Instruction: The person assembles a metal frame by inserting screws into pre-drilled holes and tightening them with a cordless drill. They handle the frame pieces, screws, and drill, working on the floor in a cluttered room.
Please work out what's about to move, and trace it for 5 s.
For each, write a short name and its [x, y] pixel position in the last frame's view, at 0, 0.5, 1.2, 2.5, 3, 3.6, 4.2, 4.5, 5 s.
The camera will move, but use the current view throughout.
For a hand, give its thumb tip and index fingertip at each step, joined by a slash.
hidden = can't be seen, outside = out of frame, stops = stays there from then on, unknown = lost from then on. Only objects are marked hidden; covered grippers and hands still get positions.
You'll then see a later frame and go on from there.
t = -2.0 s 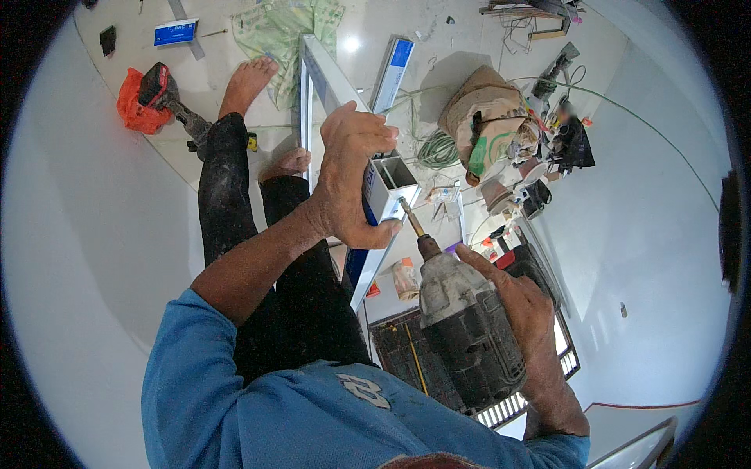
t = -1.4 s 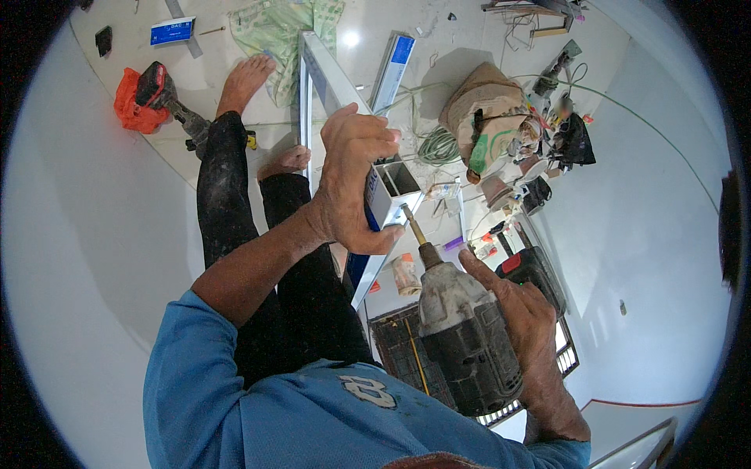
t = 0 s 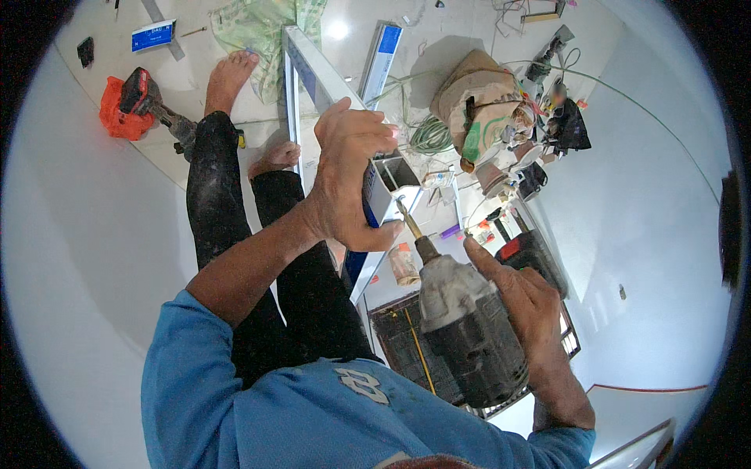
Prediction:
aluminium frame with blue film: [385, 200] [385, 201] [387, 200] [383, 201] [381, 197] [367, 215] [362, 199] [361, 187] [366, 185]
grey and black cordless drill with bit: [474, 322] [479, 320] [487, 313] [468, 326] [495, 320] [367, 30] [347, 24] stops
long silver screw: [390, 179] [390, 179] [390, 179] [390, 179] [390, 179] [390, 179] [390, 179] [390, 179] [374, 192]
left hand: [391, 215]/[397, 145] [390, 212]/[397, 141] [395, 213]/[398, 141] [393, 215]/[391, 140] [387, 214]/[388, 137] [379, 238]/[374, 155] [369, 223]/[365, 143] [369, 210]/[372, 138] [384, 211]/[380, 137]
right hand: [468, 314]/[473, 242] [440, 314]/[480, 244] [442, 305]/[485, 239] [457, 310]/[489, 233] [448, 309]/[491, 238] [371, 41]/[384, 15] [388, 28]/[387, 35] [372, 213]/[400, 217] [392, 207]/[400, 201]

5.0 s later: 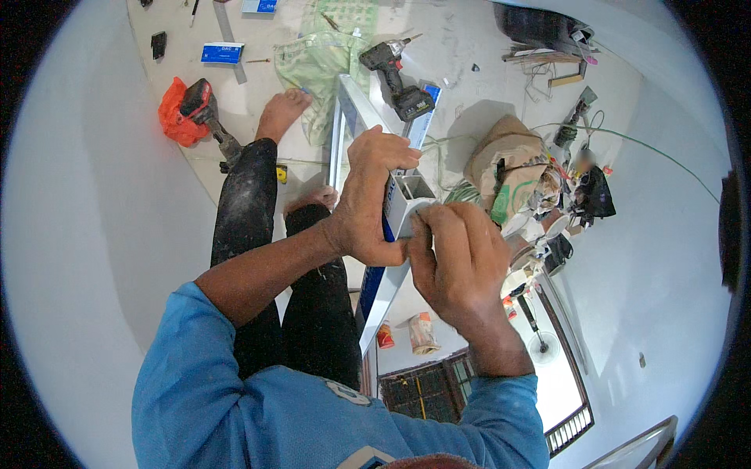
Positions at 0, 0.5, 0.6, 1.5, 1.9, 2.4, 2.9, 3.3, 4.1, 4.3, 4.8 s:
aluminium frame with blue film: [399, 208] [396, 203] [396, 203] [405, 195] [409, 192] [410, 188] [405, 181] [413, 186] [421, 191] stops
power tool with red and black battery: [212, 122] [212, 122] [212, 122] [212, 122] [212, 122] [227, 108] [235, 110] stops
orange plastic bag: [177, 117] [177, 117] [177, 117] [177, 117] [177, 117] [177, 117] [189, 124] [193, 115] [192, 123] stops
left hand: [413, 238]/[415, 162] [405, 239]/[411, 151] [405, 240]/[412, 147] [270, 108]/[269, 105] [192, 107]/[178, 112] [235, 109]/[212, 106] [189, 126]/[188, 128] [200, 107]/[197, 113] [196, 118]/[194, 115] [193, 118]/[188, 116] [200, 120]/[191, 116]
right hand: [421, 226]/[429, 215] [417, 234]/[427, 210] [420, 234]/[429, 213] [439, 219]/[441, 206] [494, 214]/[494, 193] [466, 164]/[476, 166] [447, 158]/[455, 161] [449, 158]/[458, 160] [449, 168]/[454, 171] stops

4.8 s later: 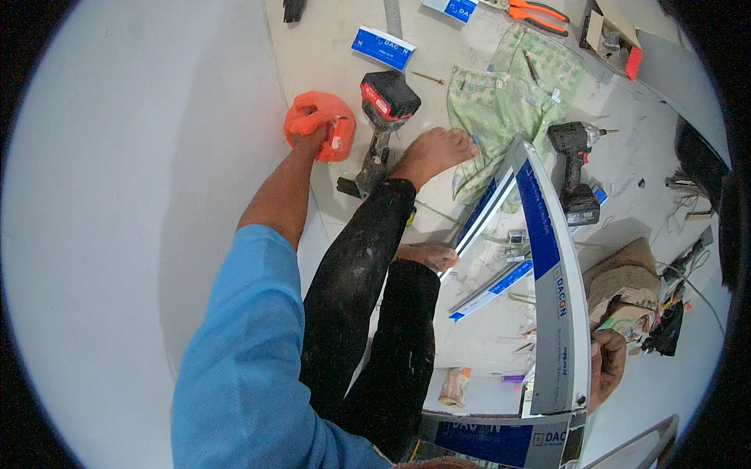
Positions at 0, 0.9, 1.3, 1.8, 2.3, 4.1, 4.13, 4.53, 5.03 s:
aluminium frame with blue film: [561, 358] [562, 363] [551, 377] [539, 445] [543, 434] [538, 442] [537, 442] [546, 441] [548, 442]
orange plastic bag: [323, 123] [333, 128] [327, 131] [342, 157] stops
long silver screw: hidden hidden hidden hidden hidden hidden hidden [552, 432] [622, 257]
left hand: [331, 115]/[321, 106] [341, 119]/[336, 107] [325, 135]/[324, 125] [370, 313]/[382, 298] [520, 441]/[581, 391] [591, 427]/[573, 402] [591, 427]/[570, 403] [600, 423]/[574, 402] [598, 425]/[576, 396]
right hand: [592, 346]/[592, 351] [586, 352]/[587, 354] [596, 375]/[595, 374] outside [545, 442]/[558, 440] [541, 433]/[558, 441] [538, 435]/[555, 443] [541, 436]/[557, 445] [636, 272]/[637, 268]

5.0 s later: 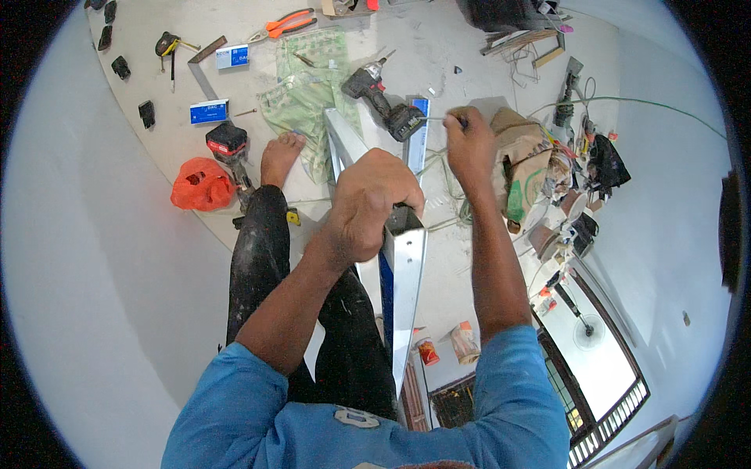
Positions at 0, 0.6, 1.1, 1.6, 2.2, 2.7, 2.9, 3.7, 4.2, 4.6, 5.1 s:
aluminium frame with blue film: [404, 249] [403, 244] [418, 246] [409, 248] [412, 247] [411, 246] [414, 248] [416, 250] [414, 252] [414, 249] [420, 247]
long blue screw: hidden hidden [441, 258] [430, 253] [433, 270] [430, 247] [431, 247] [431, 249] [430, 252] [434, 254] [438, 255]
left hand: [388, 187]/[414, 209] [419, 215]/[412, 201] [418, 193]/[417, 187] [392, 177]/[417, 200] [390, 180]/[420, 204] [397, 180]/[421, 204] [401, 185]/[422, 204] [399, 185]/[423, 210] [406, 191]/[418, 212] [398, 187]/[423, 213] [404, 187]/[426, 213]
right hand: [452, 118]/[456, 116] [445, 121]/[443, 111] [452, 286]/[459, 269] [431, 274]/[442, 248] [429, 277]/[435, 247] [428, 266]/[439, 238] [431, 276]/[442, 254] [433, 266]/[444, 263] [428, 270]/[440, 259] [434, 279]/[444, 264] [441, 278]/[448, 258]

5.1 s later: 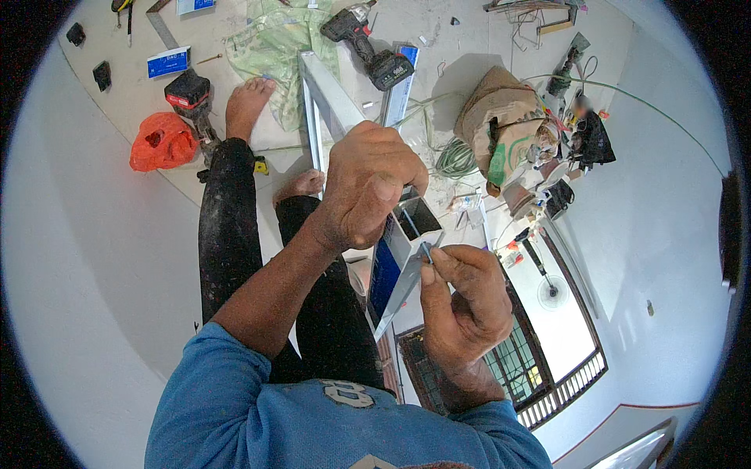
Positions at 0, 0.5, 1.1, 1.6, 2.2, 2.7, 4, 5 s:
aluminium frame with blue film: [404, 242] [405, 242] [409, 241] [408, 241] [411, 241] [412, 242] [380, 227] [411, 205]
long blue screw: [422, 245] [425, 243] [430, 241] [431, 239] [433, 238] [435, 235] [398, 230] [414, 264]
left hand: [393, 183]/[410, 191] [397, 179]/[410, 192] [399, 183]/[413, 192] [402, 179]/[410, 194] [413, 179]/[415, 193] [410, 176]/[413, 197] [377, 201]/[390, 159] [405, 177]/[400, 147]
right hand: [423, 269]/[434, 252] [426, 273]/[436, 255] [433, 268]/[438, 258] [424, 263]/[435, 264] [426, 270]/[437, 261] [431, 264]/[445, 254] [398, 243]/[414, 259] [378, 210]/[436, 195]

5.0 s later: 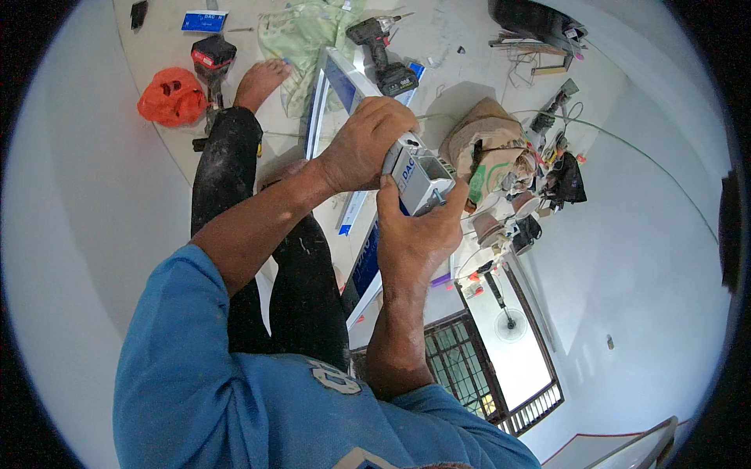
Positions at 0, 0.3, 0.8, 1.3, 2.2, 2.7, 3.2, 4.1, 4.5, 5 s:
aluminium frame with blue film: [413, 182] [418, 180] [407, 186] [410, 191] [396, 197] [376, 199] [334, 179] [379, 199] [383, 199] [395, 185]
grey and black cordless drill with bit: [380, 56] [380, 56] [380, 56] [380, 56] [380, 56] [380, 56] [380, 56] [381, 52] [373, 46] [487, 303]
left hand: [409, 160]/[413, 130] [413, 160]/[417, 129] [400, 161]/[408, 126] [407, 160]/[411, 127] [417, 126]/[409, 151] [408, 180]/[414, 139] [360, 219]/[346, 139] [394, 237]/[395, 143] [398, 236]/[413, 145] [406, 217]/[411, 130]
right hand: [386, 180]/[436, 176] [388, 179]/[443, 176] [371, 201]/[419, 172] [367, 217]/[387, 213] [359, 220]/[376, 210] [342, 222]/[369, 195] [326, 219]/[359, 193] [371, 73]/[396, 60] [375, 58]/[392, 42] [470, 307]/[491, 272]

